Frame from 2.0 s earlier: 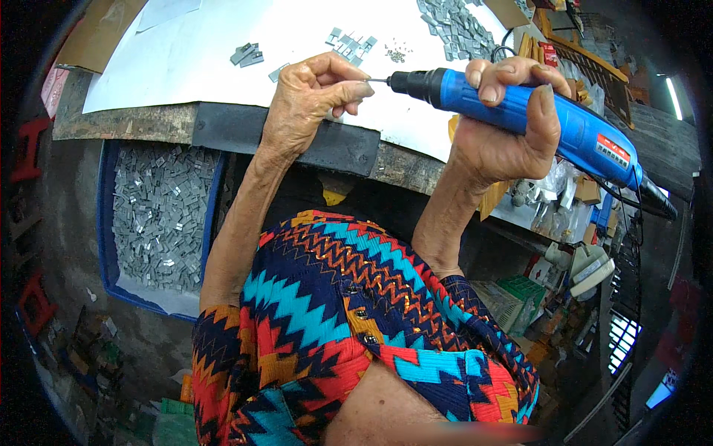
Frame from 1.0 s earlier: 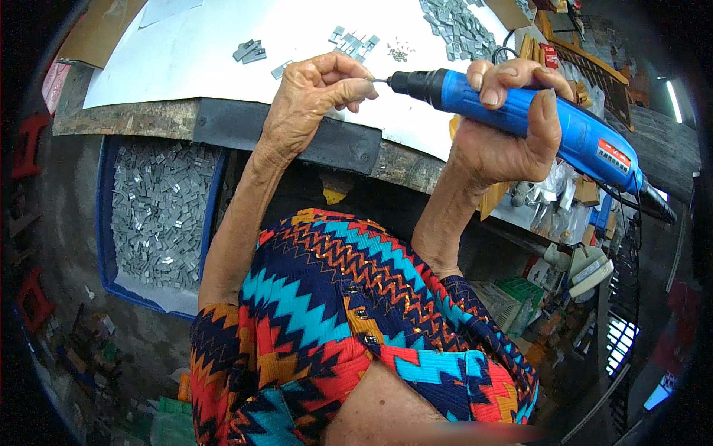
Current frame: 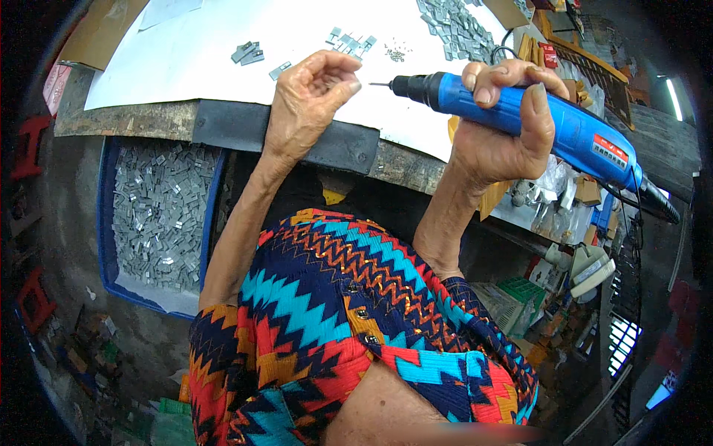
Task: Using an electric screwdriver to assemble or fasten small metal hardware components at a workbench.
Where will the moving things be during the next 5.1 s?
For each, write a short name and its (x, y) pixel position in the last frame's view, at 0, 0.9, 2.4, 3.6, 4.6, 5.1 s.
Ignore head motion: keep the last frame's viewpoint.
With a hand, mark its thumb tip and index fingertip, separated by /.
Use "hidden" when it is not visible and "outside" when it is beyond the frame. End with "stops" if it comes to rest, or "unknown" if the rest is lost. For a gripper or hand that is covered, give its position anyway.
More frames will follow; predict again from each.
blue electric screwdriver: (533, 116) (531, 126) (506, 92) (464, 43) (476, 62) (471, 54)
small gray metal plate: hidden (351, 65) (353, 86) stops
left hand: (360, 88)/(359, 74) (348, 70)/(355, 52) (344, 87)/(349, 76) (347, 86)/(351, 77) stops
right hand: (537, 98)/(548, 71) (512, 100)/(530, 82) (476, 63)/(488, 42) (415, 20)/(435, 5) (412, 39)/(441, 20) (403, 37)/(426, 19)

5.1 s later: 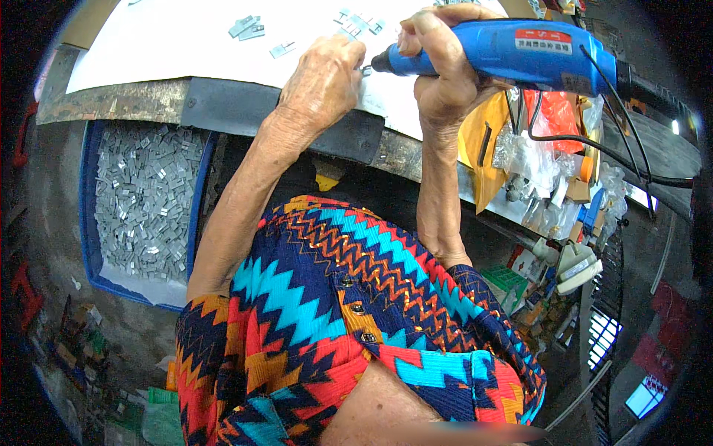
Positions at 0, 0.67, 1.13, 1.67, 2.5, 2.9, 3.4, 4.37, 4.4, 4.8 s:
blue electric screwdriver: (498, 52) (494, 44) (503, 57) (525, 110) (511, 122) (492, 116) (470, 109) (457, 104) stops
small gray metal plate: (363, 72) (364, 72) (364, 72) (363, 71) (375, 60) (399, 67) (401, 66) (405, 69) (403, 69) (396, 80)
left hand: (354, 73)/(354, 62) (353, 73)/(353, 63) (354, 72)/(353, 63) (356, 72)/(351, 62) (370, 64)/(367, 65) (397, 67)/(399, 69) (394, 62)/(400, 62) (397, 66)/(403, 70) (396, 66)/(401, 69) (392, 72)/(395, 79)
right hand: (429, 24)/(454, 9) (417, 18)/(446, 5) (425, 29)/(455, 9) (473, 72)/(497, 58) (493, 109)/(485, 100) (471, 100)/(459, 96) (449, 97)/(445, 96) (432, 99)/(433, 98) (430, 99)/(433, 98) (423, 118)/(436, 106)

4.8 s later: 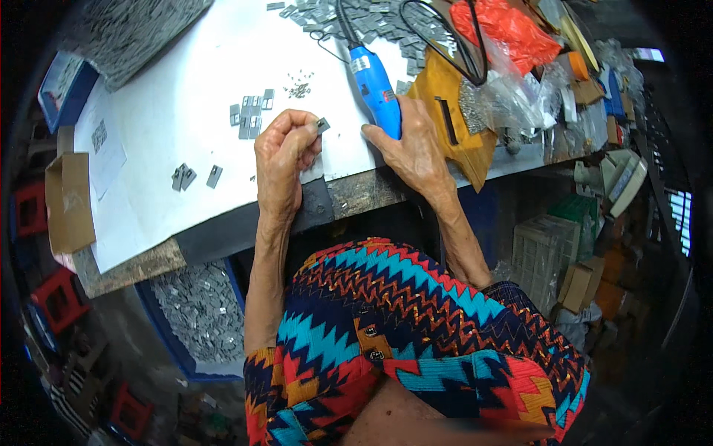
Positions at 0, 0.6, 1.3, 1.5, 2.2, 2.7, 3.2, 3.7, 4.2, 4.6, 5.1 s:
small manual screwdriver: hidden hidden hidden hidden (562, 145) (378, 147) (374, 148) (374, 146) (367, 147) stops
small gray metal plate: (320, 127) (331, 135) (324, 133) (325, 129) (334, 119) (331, 120) stops
left hand: (310, 125)/(319, 125) (326, 128)/(330, 135) (320, 126)/(323, 131) (323, 124)/(325, 126) (327, 124)/(333, 118) (332, 123)/(335, 119) (332, 123)/(336, 122) (329, 128)/(329, 119) stops
right hand: (373, 134)/(379, 115) (386, 116)/(405, 97) (429, 114)/(438, 110) (516, 131)/(523, 126) (553, 144)/(562, 133) (380, 162)/(375, 136) (374, 158)/(370, 135) (376, 159)/(365, 133) (365, 159)/(357, 132) (374, 146)/(354, 135) (367, 162)/(354, 137)

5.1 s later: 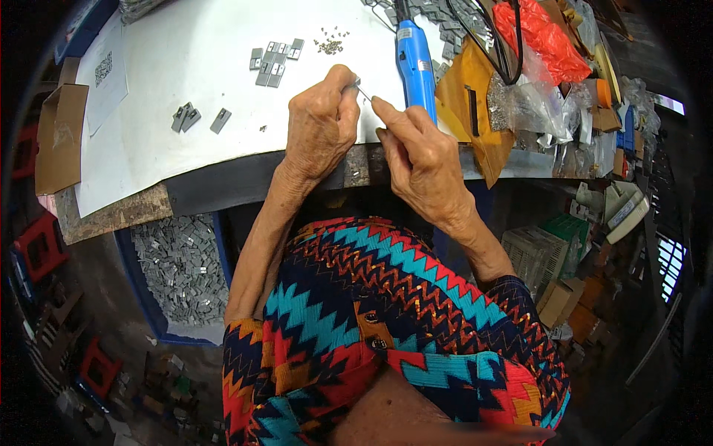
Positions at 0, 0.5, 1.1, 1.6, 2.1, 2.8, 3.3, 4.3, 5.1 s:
small manual screwdriver: (390, 123) (393, 119) (390, 113) (388, 103) (384, 105) (401, 113) (414, 127) (397, 134) (364, 141)
small gray metal plate: (354, 83) (355, 79) (343, 68) (352, 74) (352, 80) hidden hidden hidden hidden
small bunch of gray metal plates: (185, 117) (185, 117) (185, 117) (185, 117) (185, 117) (185, 117) (185, 117) hidden (131, 157)
left hand: (349, 89)/(351, 80) (351, 86)/(352, 80) (339, 75)/(346, 71) (339, 77)/(357, 77) (335, 76)/(361, 75) (301, 90)/(305, 91) (247, 116)/(241, 112) (177, 124)/(173, 108) (146, 152)/(138, 142)
right hand: (387, 135)/(380, 107) (391, 126)/(380, 110) (387, 118)/(376, 101) (390, 104)/(378, 89) (387, 107)/(375, 91) (399, 121)/(393, 95) (406, 135)/(407, 109) (392, 146)/(392, 120) (362, 153)/(359, 127)

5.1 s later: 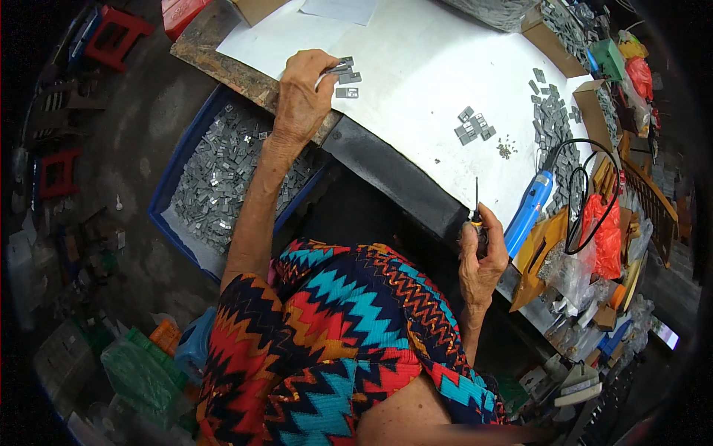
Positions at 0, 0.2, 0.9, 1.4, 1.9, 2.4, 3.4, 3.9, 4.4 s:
small manual screwdriver: (476, 222) (468, 212) (381, 117) (374, 111) (375, 113) (376, 114) (388, 122) (391, 129) (427, 173)
small bunch of gray metal plates: (346, 70) (346, 70) (335, 59) (335, 59) (335, 59) (335, 59) (335, 59) (335, 59) (338, 68)
small gray metal plate: (336, 69) (338, 73) (348, 71) (347, 69) (351, 72) (350, 74) (362, 83) (360, 82) hidden
left hand: (330, 75)/(332, 61) (333, 76)/(333, 62) (346, 77)/(343, 68) (345, 78)/(342, 66) (347, 80)/(345, 70) (350, 80)/(346, 71) (358, 88)/(359, 81) (355, 84)/(358, 75) (337, 66)/(337, 53)
right hand: (469, 228)/(479, 211) (462, 220)/(473, 199) (374, 130)/(376, 109) (368, 121)/(369, 102) (371, 123)/(372, 105) (371, 123)/(374, 100) (383, 131)/(382, 107) (389, 139)/(388, 110) (421, 182)/(423, 154)

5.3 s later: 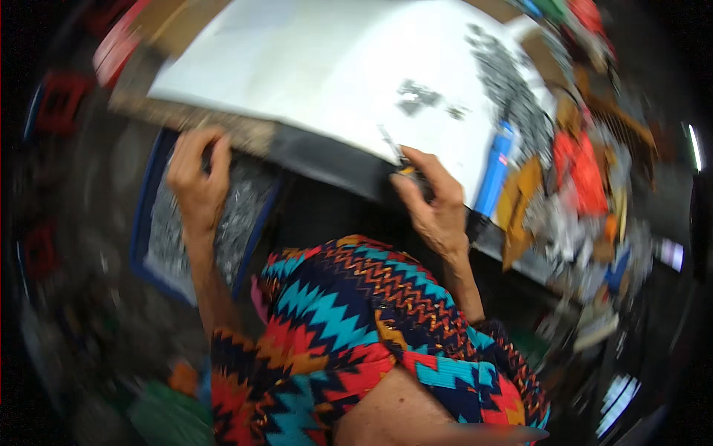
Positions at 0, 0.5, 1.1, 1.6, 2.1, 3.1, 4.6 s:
blue electric screwdriver: (492, 178) (492, 178) (492, 178) (492, 178) (490, 165) (555, 206) (563, 136)
small manual screwdriver: (405, 168) (527, 216) (540, 248) hidden hidden hidden hidden
small gray metal plate: hidden hidden hidden hidden (489, 110) (404, 102) (426, 118)
left hand: (222, 140)/(220, 136) (438, 406)/(445, 414) (484, 426)/(491, 430) outside (439, 351)/(441, 354) (396, 108)/(402, 101) (425, 124)/(436, 116)
right hand: (402, 178)/(409, 151) (526, 230)/(532, 217) (537, 248)/(546, 247) (550, 251)/(562, 248) (484, 189)/(502, 168) (560, 215)/(590, 171) (557, 111)/(569, 107)

